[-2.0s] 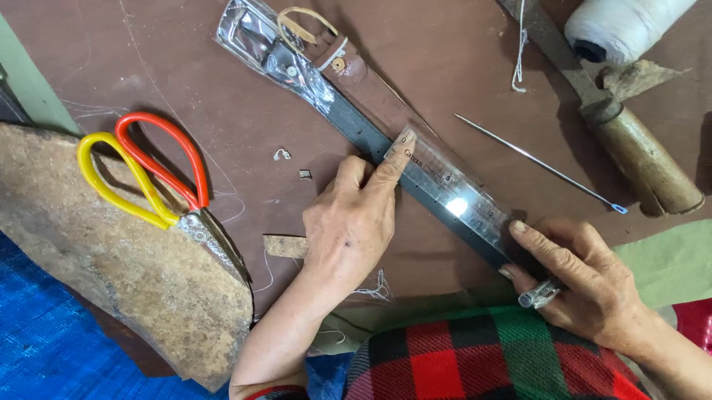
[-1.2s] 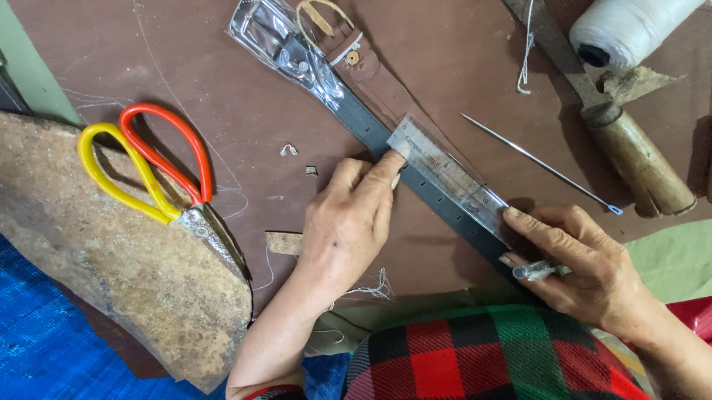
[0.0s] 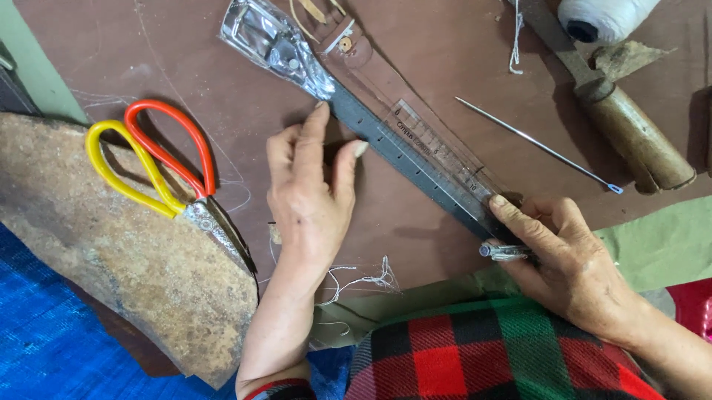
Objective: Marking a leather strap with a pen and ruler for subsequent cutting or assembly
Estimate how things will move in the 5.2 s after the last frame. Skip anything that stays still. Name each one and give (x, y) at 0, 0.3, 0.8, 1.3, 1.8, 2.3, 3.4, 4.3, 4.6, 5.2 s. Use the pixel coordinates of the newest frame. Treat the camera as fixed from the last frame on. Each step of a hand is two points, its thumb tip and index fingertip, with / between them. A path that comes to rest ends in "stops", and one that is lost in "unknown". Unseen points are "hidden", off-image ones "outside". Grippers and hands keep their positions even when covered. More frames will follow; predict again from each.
clear plastic ruler: (445, 167) (447, 166) (423, 182) (418, 182) (417, 180) (417, 179) (407, 179) (409, 176) (411, 176) (432, 158)
clear ballpoint pen: (507, 253) (515, 254) (495, 270) (486, 262) (483, 257) (476, 259) (469, 262) (469, 258) (467, 256) (498, 248)
left hand: (358, 146)/(323, 110) (364, 147)/(330, 109) (359, 148)/(330, 108) (356, 156)/(331, 108) (359, 156)/(329, 108) (359, 156)/(329, 108) (350, 159)/(331, 109) (343, 162)/(331, 110) stops
right hand: (498, 257)/(499, 203) (502, 258)/(505, 204) (480, 267)/(481, 219) (480, 266)/(473, 214) (475, 262)/(472, 212) (469, 263)/(469, 211) (473, 265)/(466, 211) (466, 263)/(466, 209) (471, 263)/(466, 210) (484, 249)/(490, 201)

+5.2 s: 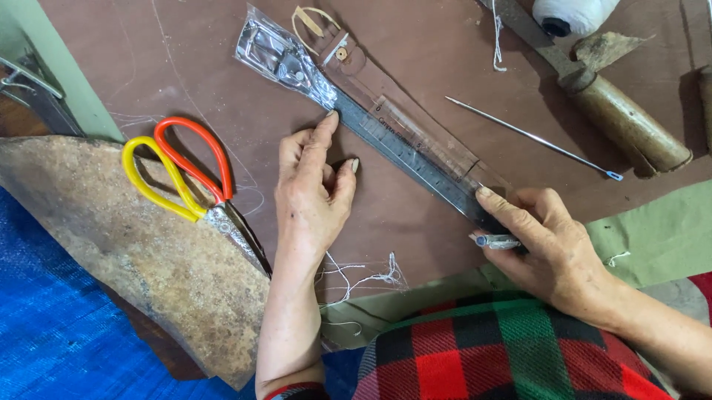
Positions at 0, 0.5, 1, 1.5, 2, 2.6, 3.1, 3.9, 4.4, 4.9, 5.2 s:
clear plastic ruler: (429, 159) (428, 156) (425, 154) (425, 153) (426, 153) (424, 152) (493, 138) (446, 170) (438, 165) stops
clear ballpoint pen: (498, 241) (495, 237) (496, 234) (493, 233) (494, 232) (493, 233) (574, 249) (522, 254) (514, 247) (508, 246) (503, 244)
left hand: (346, 164)/(331, 119) (346, 164)/(331, 119) (347, 165)/(332, 118) (347, 163)/(332, 118) (349, 161)/(332, 119) (369, 153)/(344, 120) (365, 153)/(342, 122) (365, 150)/(341, 121) (365, 150)/(341, 121) (364, 152)/(341, 123) (386, 157)/(366, 128)
right hand: (486, 244)/(487, 195) (486, 240)/(485, 192) (484, 240)/(483, 191) (485, 238)/(482, 189) (484, 237)/(483, 188) (483, 237)/(481, 188) (528, 237)/(553, 191) (503, 253)/(505, 205) (496, 246)/(497, 199) stops

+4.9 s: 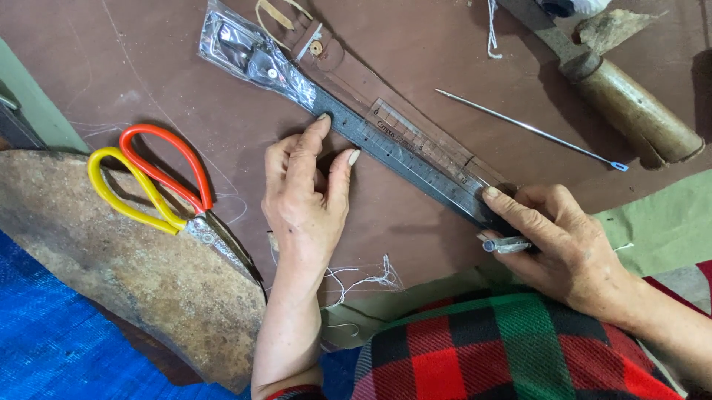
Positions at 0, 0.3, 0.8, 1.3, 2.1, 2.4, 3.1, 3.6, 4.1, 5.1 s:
clear ballpoint pen: (507, 244) (501, 243) (493, 243) (488, 242) (483, 239) (481, 229) (502, 237) (516, 250) (654, 143) (538, 149)
left hand: (350, 153)/(323, 124) (373, 159)/(350, 129) (422, 179)/(415, 151) (424, 178)/(414, 145) stops
right hand: (492, 241)/(493, 194) (491, 243)/(490, 194) (485, 247)/(487, 193) (489, 249)/(486, 192) (484, 247)/(483, 192) (486, 243)/(484, 195) (500, 256)/(488, 217) (520, 266)/(505, 228) (704, 89)/(625, 131) (521, 135)/(488, 136)

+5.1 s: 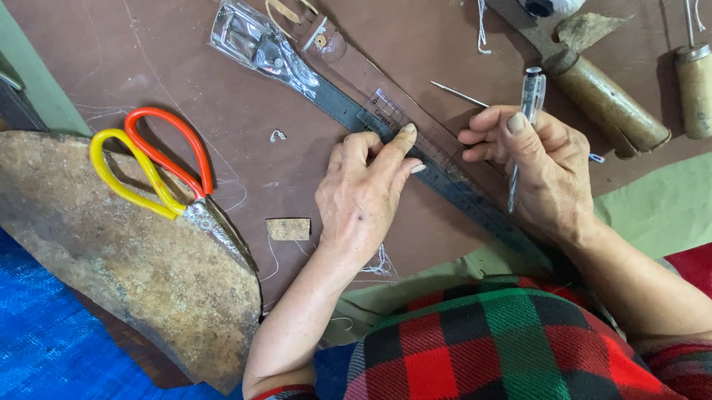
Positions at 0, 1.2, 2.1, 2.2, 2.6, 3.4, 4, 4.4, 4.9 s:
clear ballpoint pen: (525, 133) (495, 57) (482, 75) (482, 74) (477, 93) (486, 84) (488, 87) (529, 97) (490, 109)
right hand: (510, 120)/(479, 124) (444, 60)/(469, 60) (424, 84)/(452, 76) (425, 83)/(452, 75) (414, 97)/(446, 89) (433, 86)/(455, 79) (437, 83)/(457, 85) (487, 91)/(518, 88) (442, 101)/(462, 99)

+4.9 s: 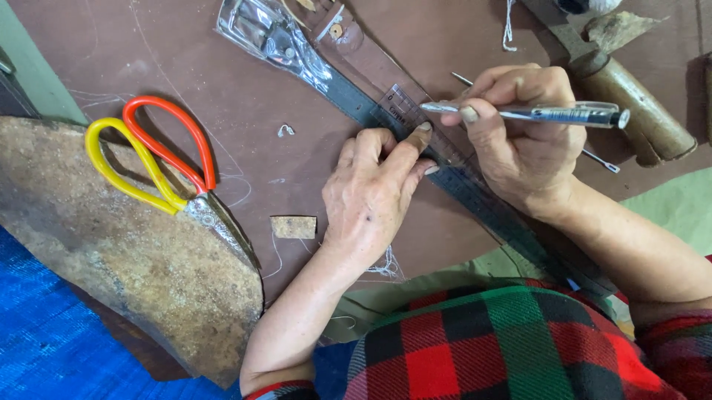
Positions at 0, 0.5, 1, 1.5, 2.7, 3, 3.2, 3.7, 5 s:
clear plastic ruler: (436, 153) (436, 153) (436, 153) (436, 153) (436, 154) (435, 154) (436, 154) (438, 154) (458, 172)
clear ballpoint pen: (523, 113) (511, 121) (512, 120) (522, 125) (505, 133) (510, 133) (506, 136) (603, 196) (522, 241)
left hand: (428, 169)/(423, 131) (429, 168)/(425, 131) (429, 167)/(423, 132) (431, 168)/(423, 129) (429, 169)/(423, 131) (428, 168)/(422, 134) (430, 168)/(422, 135) (432, 164)/(425, 130) (442, 177)/(419, 138)
right hand: (471, 102)/(491, 101) (459, 108)/(484, 102) (458, 105)/(478, 104) (469, 108)/(491, 107) (452, 111)/(475, 111) (462, 110)/(487, 110) (455, 115)/(479, 115) (557, 158)/(555, 155) (514, 270)/(528, 213)

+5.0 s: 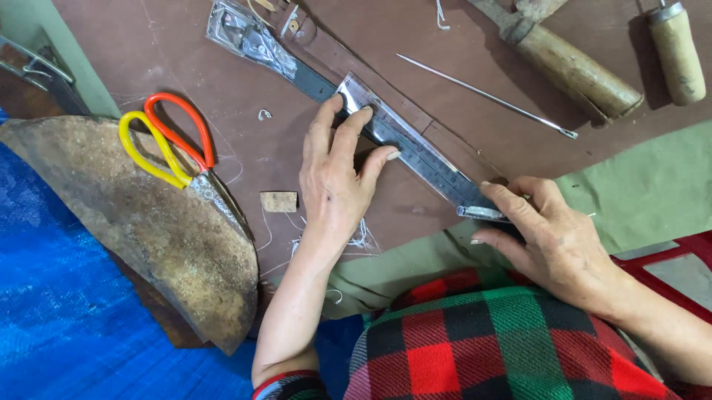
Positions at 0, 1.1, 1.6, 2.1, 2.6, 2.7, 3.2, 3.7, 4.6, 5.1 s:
clear ballpoint pen: (485, 213) (491, 203) (490, 203) (493, 203) (493, 201) (493, 202) (492, 201) (492, 200) (485, 209) (478, 214)
left hand: (393, 148)/(366, 113) (399, 152)/(373, 116) (401, 154)/(372, 108) stops
right hand: (480, 242)/(488, 185) (484, 237)/(497, 172) (485, 238)/(497, 172) (485, 236)/(496, 173) (485, 234)/(497, 172) (486, 233)/(496, 172) (487, 234)/(497, 171) (487, 233)/(496, 171) (481, 239)/(483, 176) (479, 240)/(479, 181)

